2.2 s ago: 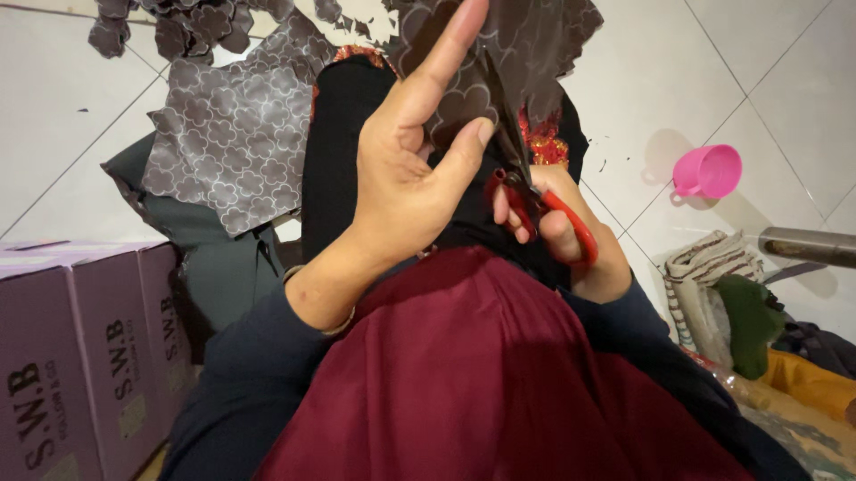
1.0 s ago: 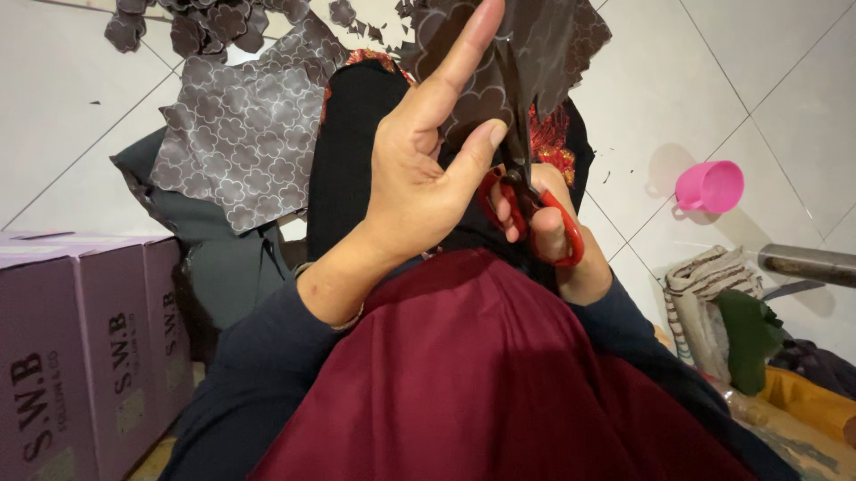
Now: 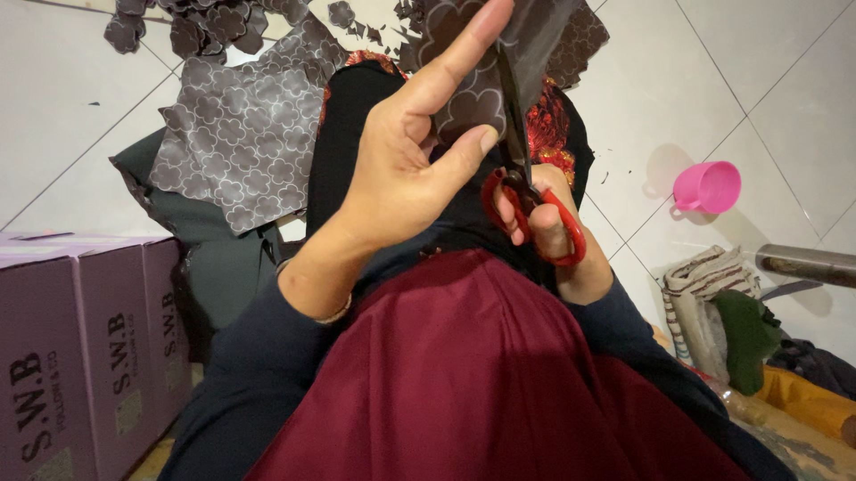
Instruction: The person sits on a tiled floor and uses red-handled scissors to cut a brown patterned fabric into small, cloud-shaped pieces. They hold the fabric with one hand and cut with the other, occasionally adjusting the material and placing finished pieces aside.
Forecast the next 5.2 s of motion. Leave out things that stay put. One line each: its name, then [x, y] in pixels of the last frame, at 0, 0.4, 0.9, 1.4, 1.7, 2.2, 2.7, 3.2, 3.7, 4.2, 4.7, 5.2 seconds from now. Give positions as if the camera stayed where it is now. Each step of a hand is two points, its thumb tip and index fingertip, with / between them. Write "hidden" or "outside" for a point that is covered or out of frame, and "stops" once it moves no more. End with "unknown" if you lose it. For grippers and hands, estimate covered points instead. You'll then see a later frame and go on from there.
red-handled scissors: [522, 176] [517, 184] [484, 176] [483, 182] [490, 185] [514, 197] [532, 205] [532, 206] [537, 206] [542, 204] [548, 206] [556, 208]
brown flower-patterned fabric piece: [481, 73] [475, 79] [462, 45] [459, 53] [452, 69] [468, 69] [505, 77] [510, 74] [518, 80] [520, 88] [519, 97] [524, 104]
left hand: [489, 139]/[486, 25] [475, 135]/[480, 14] [461, 102]/[414, 90] [446, 89]/[438, 44] [449, 99]/[435, 52] [459, 118]/[450, 58] [493, 130]/[497, 55] [501, 126]/[491, 48] [505, 129]/[500, 56] [503, 139]/[513, 64] [495, 142]/[519, 68] [496, 149]/[533, 75]
right hand: [560, 215]/[512, 218] [549, 219]/[505, 223] [492, 207]/[465, 224] [482, 202]/[464, 217] [494, 215]/[470, 216] [529, 232]/[500, 227] [551, 247]/[515, 232] [557, 248]/[507, 230] [564, 251]/[523, 237] [569, 251]/[545, 234] [590, 249]/[548, 239] [585, 248]/[560, 239]

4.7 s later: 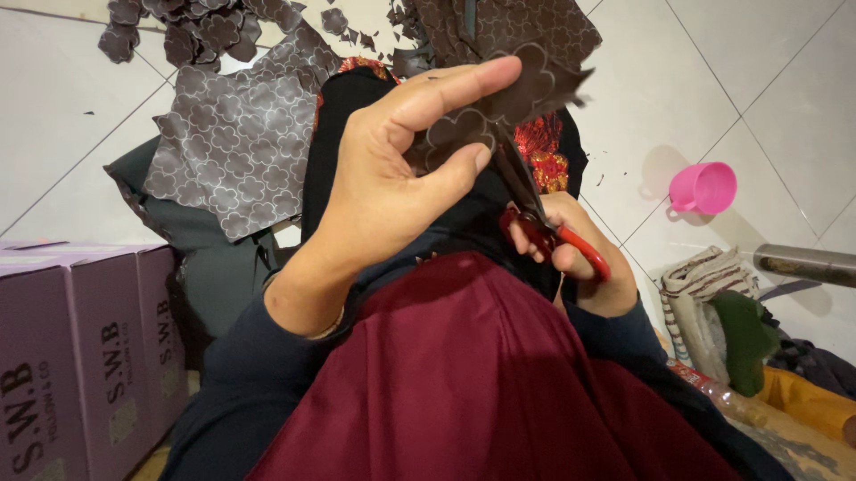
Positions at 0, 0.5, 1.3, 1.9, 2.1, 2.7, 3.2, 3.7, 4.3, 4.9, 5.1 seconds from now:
red-handled scissors: [535, 216] [544, 218] [518, 208] [515, 206] [515, 207] [520, 205] [524, 201] [512, 191] [507, 194] [521, 192] [530, 189]
brown flower-patterned fabric piece: [498, 110] [502, 117] [508, 95] [498, 111] [492, 112] [488, 121] [482, 130] [480, 110] [482, 99] [484, 99] [476, 100]
left hand: [475, 154]/[496, 82] [476, 162]/[510, 88] [490, 125]/[475, 37] [493, 133]/[482, 86] [492, 134]/[487, 74] [491, 144]/[494, 55] [477, 151]/[482, 41] [481, 138]/[477, 58] [498, 116]/[470, 60] [501, 119]/[485, 16] [491, 124]/[476, 18]
right hand: [576, 260]/[536, 249] [571, 259]/[550, 248] [527, 253]/[506, 242] [531, 248]/[499, 238] [533, 247]/[500, 236] [548, 246]/[512, 238] [549, 243]/[526, 237] [531, 234]/[499, 228] [522, 236]/[496, 233] [541, 232]/[513, 230] [555, 230]/[523, 228]

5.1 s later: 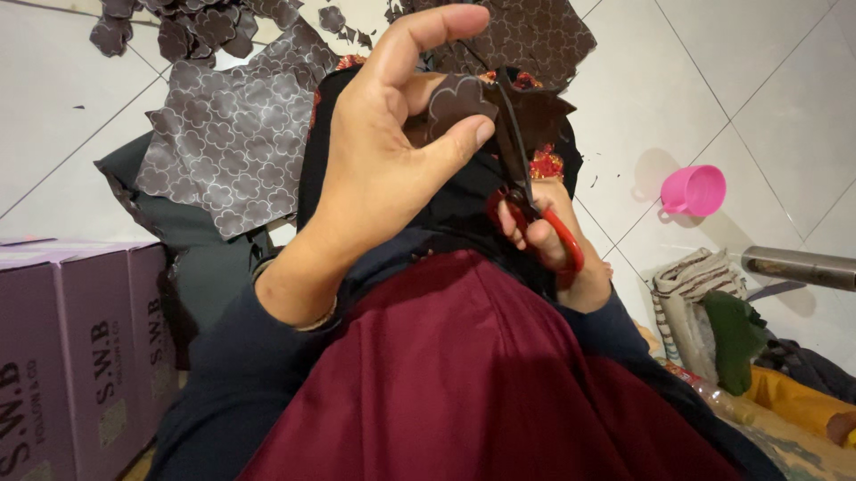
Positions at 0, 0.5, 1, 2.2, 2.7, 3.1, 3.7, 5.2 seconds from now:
red-handled scissors: [522, 195] [513, 189] [525, 200] [479, 179] [530, 193] [577, 193] [510, 233] [518, 244]
brown flower-patterned fabric piece: [468, 107] [468, 95] [392, 85] [423, 186] [469, 195] [501, 197] [440, 130] [444, 185]
left hand: [482, 131]/[468, 25] [486, 109]/[464, 54] [404, 89]/[377, 30] [416, 197]/[432, 133] [470, 212]/[483, 158] [505, 189]/[512, 165] [410, 126]/[425, 108] [456, 186]/[451, 122]
right hand: [546, 237]/[514, 234] [543, 220]/[486, 225] [506, 236]/[500, 223] [438, 207]/[447, 196] [485, 213]/[486, 201] [530, 205]/[530, 192] [501, 270]/[499, 247] [514, 279]/[509, 272]

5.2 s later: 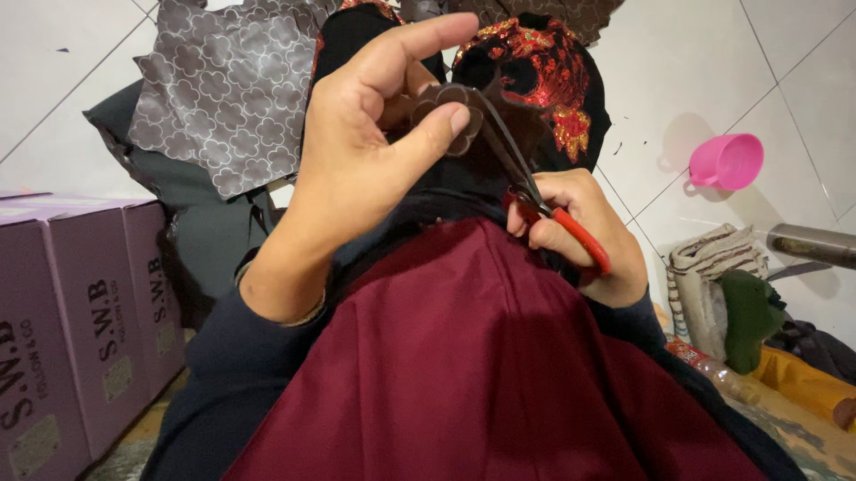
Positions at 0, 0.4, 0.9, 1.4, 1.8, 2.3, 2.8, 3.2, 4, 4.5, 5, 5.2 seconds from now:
red-handled scissors: [532, 195] [531, 199] [528, 197] [526, 192] [549, 152] [608, 44] [614, 37] [513, 128] [511, 133] stops
brown flower-patterned fabric piece: [449, 115] [460, 133] [463, 133] [461, 127] [441, 68] [485, 55] [478, 59] [466, 50] [479, 67] stops
left hand: [463, 117]/[461, 32] [471, 135]/[484, 9] [472, 135]/[480, 9] [473, 127]/outside [435, 70]/[430, 14] [473, 79]/[461, 54] [469, 72]/[473, 52] [465, 72]/[457, 20] [482, 92]/[464, 48] [481, 90]/[463, 62] stops
right hand: [526, 233]/[520, 227] [536, 240]/[511, 221] [537, 242]/[521, 228] [538, 233]/[528, 233] [550, 194]/[518, 187] [515, 80]/[528, 48] [538, 78]/[531, 43] [515, 180]/[476, 145] [526, 184]/[480, 172] [532, 184]/[488, 180] [541, 187]/[464, 143] [543, 190]/[476, 168]

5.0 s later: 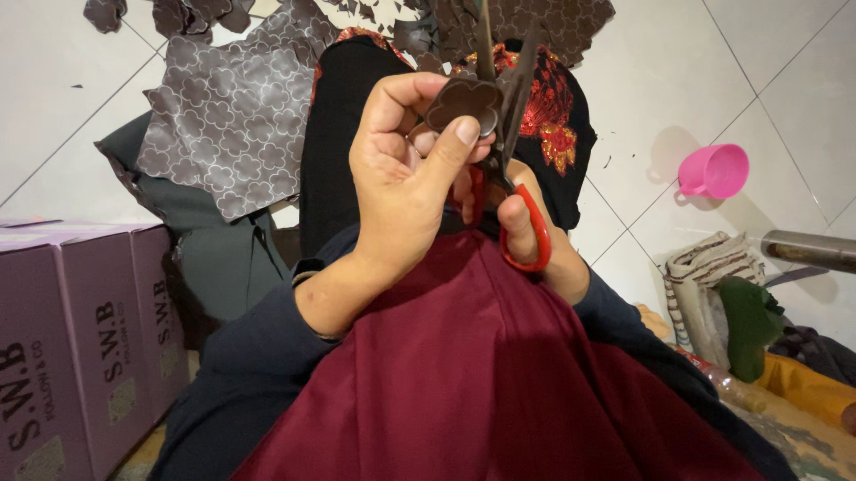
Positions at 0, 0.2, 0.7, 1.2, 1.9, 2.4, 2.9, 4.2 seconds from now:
red-handled scissors: [498, 163] [499, 163] [501, 156] [497, 185] [490, 188] [486, 190] [486, 190] [499, 194]
brown flower-patterned fabric piece: [464, 106] [464, 105] [458, 101] [412, 47] [424, 35] [420, 41] [424, 45] [427, 53]
left hand: [467, 123]/[448, 99] [468, 125]/[450, 100] [459, 115]/[445, 89] [419, 86]/[402, 19] [423, 75]/[399, 25] [420, 77]/[395, 34] [423, 81]/[390, 31] [417, 97]/[408, 52]
right hand: [525, 211]/[453, 170] [527, 214]/[466, 193] [525, 204]/[478, 200] [487, 222]/[486, 208] [478, 225]/[482, 213] [481, 232]/[477, 218] [476, 229]/[479, 218] [492, 237]/[494, 216]

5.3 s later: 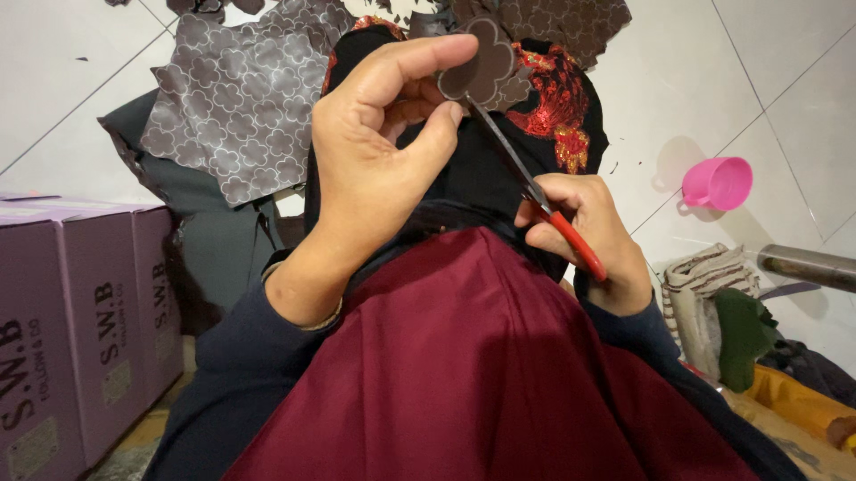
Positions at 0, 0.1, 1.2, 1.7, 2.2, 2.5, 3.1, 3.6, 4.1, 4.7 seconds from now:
left hand: [455, 111]/[459, 58] [458, 113]/[467, 56] [467, 113]/[465, 54] [458, 109]/[459, 55] [455, 108]/[460, 56] [456, 109]/[461, 54] [454, 106]/[455, 53] [447, 103]/[450, 55] [434, 97]/[441, 55] [439, 98]/[448, 55]
right hand: [520, 239]/[532, 222] [530, 243]/[533, 222] [543, 245]/[535, 225] [544, 244]/[536, 226] [550, 245]/[530, 228] [553, 246]/[527, 233] [549, 242]/[524, 239] [538, 242]/[524, 234] [534, 243]/[523, 235] [541, 238]/[528, 234]

